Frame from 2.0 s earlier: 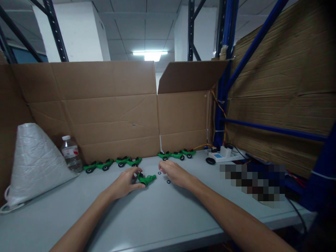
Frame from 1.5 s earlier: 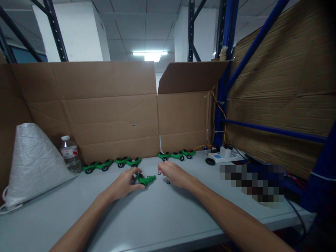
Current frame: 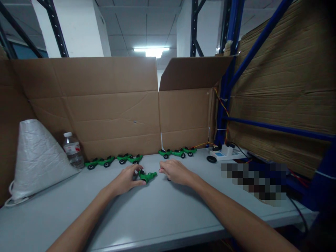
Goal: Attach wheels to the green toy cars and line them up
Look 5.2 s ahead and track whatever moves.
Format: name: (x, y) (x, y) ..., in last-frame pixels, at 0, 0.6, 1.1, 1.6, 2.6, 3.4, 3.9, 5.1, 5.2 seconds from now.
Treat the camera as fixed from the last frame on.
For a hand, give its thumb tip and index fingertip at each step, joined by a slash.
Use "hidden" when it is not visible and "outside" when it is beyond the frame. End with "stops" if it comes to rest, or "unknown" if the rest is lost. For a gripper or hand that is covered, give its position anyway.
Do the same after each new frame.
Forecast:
left hand: (146, 183)/(144, 170) (146, 185)/(144, 170) (146, 185)/(144, 170) (146, 186)/(144, 174) (147, 184)/(144, 171) (147, 182)/(143, 174) (148, 184)/(144, 172) (143, 178)/(138, 175) (143, 178)/(139, 174)
right hand: (161, 171)/(163, 171) (161, 169)/(161, 171) (162, 172)/(164, 174) (165, 173)/(166, 174) (162, 175)/(163, 177) (160, 174)/(159, 174) (160, 171)/(156, 169) (171, 165)/(168, 166) (171, 166)/(167, 166)

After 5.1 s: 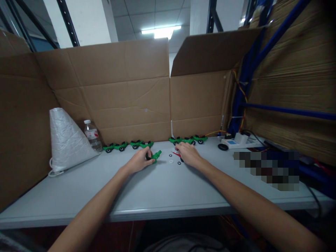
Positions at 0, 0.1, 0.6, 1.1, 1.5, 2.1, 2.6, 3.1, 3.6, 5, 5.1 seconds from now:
small black toy wheel: hidden hidden hidden hidden (183, 160) hidden hidden (170, 154) (166, 151) (168, 148) (169, 147)
left hand: (155, 160)/(150, 157) (155, 160)/(151, 157) (156, 161)/(155, 156) (155, 157)/(152, 158) (156, 157)/(153, 162) (159, 165)/(157, 159) (158, 167)/(155, 160) (159, 158)/(153, 153) (158, 152)/(153, 151) (159, 152)/(160, 149) (160, 152)/(160, 150)
right hand: (180, 150)/(177, 151) (181, 151)/(177, 151) (175, 153)/(174, 154) (177, 151)/(176, 153) (186, 150)/(185, 149) (174, 157)/(176, 156) (173, 157)/(172, 160) (169, 154)/(170, 156) (166, 149)/(166, 150) (167, 146)/(170, 146) (167, 145)/(170, 145)

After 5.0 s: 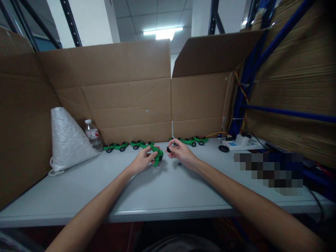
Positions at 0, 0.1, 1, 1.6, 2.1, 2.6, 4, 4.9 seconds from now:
small black toy wheel: (169, 149) (169, 148) (164, 154) (163, 156) stops
left hand: (160, 152)/(161, 150) (161, 153)/(161, 151) (161, 155)/(157, 160) (161, 156)/(156, 159) (161, 156)/(157, 159) (161, 155)/(159, 160) (161, 151)/(159, 159) (160, 153)/(160, 162)
right hand: (168, 147)/(171, 147) (168, 146)/(171, 146) (165, 155)/(165, 154) (163, 155)/(165, 158) (163, 156)/(166, 158) (163, 156)/(167, 162) (164, 156)/(167, 160) (163, 161)/(167, 163)

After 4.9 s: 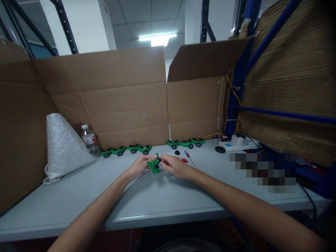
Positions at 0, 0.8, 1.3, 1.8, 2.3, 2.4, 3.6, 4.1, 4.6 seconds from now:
left hand: (157, 157)/(158, 166) (156, 160)/(156, 169) (157, 155)/(157, 161) (158, 159)/(162, 163) (159, 158)/(162, 158) (159, 157)/(162, 156) (159, 159)/(160, 154) (160, 156)/(157, 156) (153, 149)/(162, 156)
right hand: (161, 164)/(165, 166) (161, 167)/(160, 167) (160, 160)/(163, 163) (161, 161)/(162, 163) (161, 155)/(161, 162) (161, 154)/(161, 161) (164, 154)/(167, 157) (162, 156)/(169, 160) (161, 155)/(164, 161)

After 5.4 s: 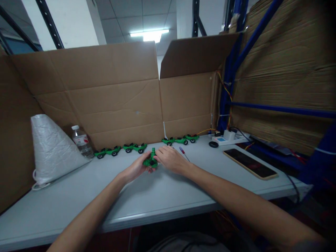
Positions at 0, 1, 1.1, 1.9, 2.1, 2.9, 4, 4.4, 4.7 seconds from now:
green toy car: (151, 160) (152, 154) (152, 153) (151, 156) (151, 159) (152, 156) stops
left hand: (151, 151)/(157, 160) (152, 155)/(153, 145) (153, 156)/(152, 143) (151, 156)/(154, 147) stops
right hand: (155, 159)/(158, 161) (156, 149)/(158, 160) (156, 149)/(158, 159) (154, 156)/(159, 160) (154, 156)/(158, 161) (156, 152)/(158, 162) stops

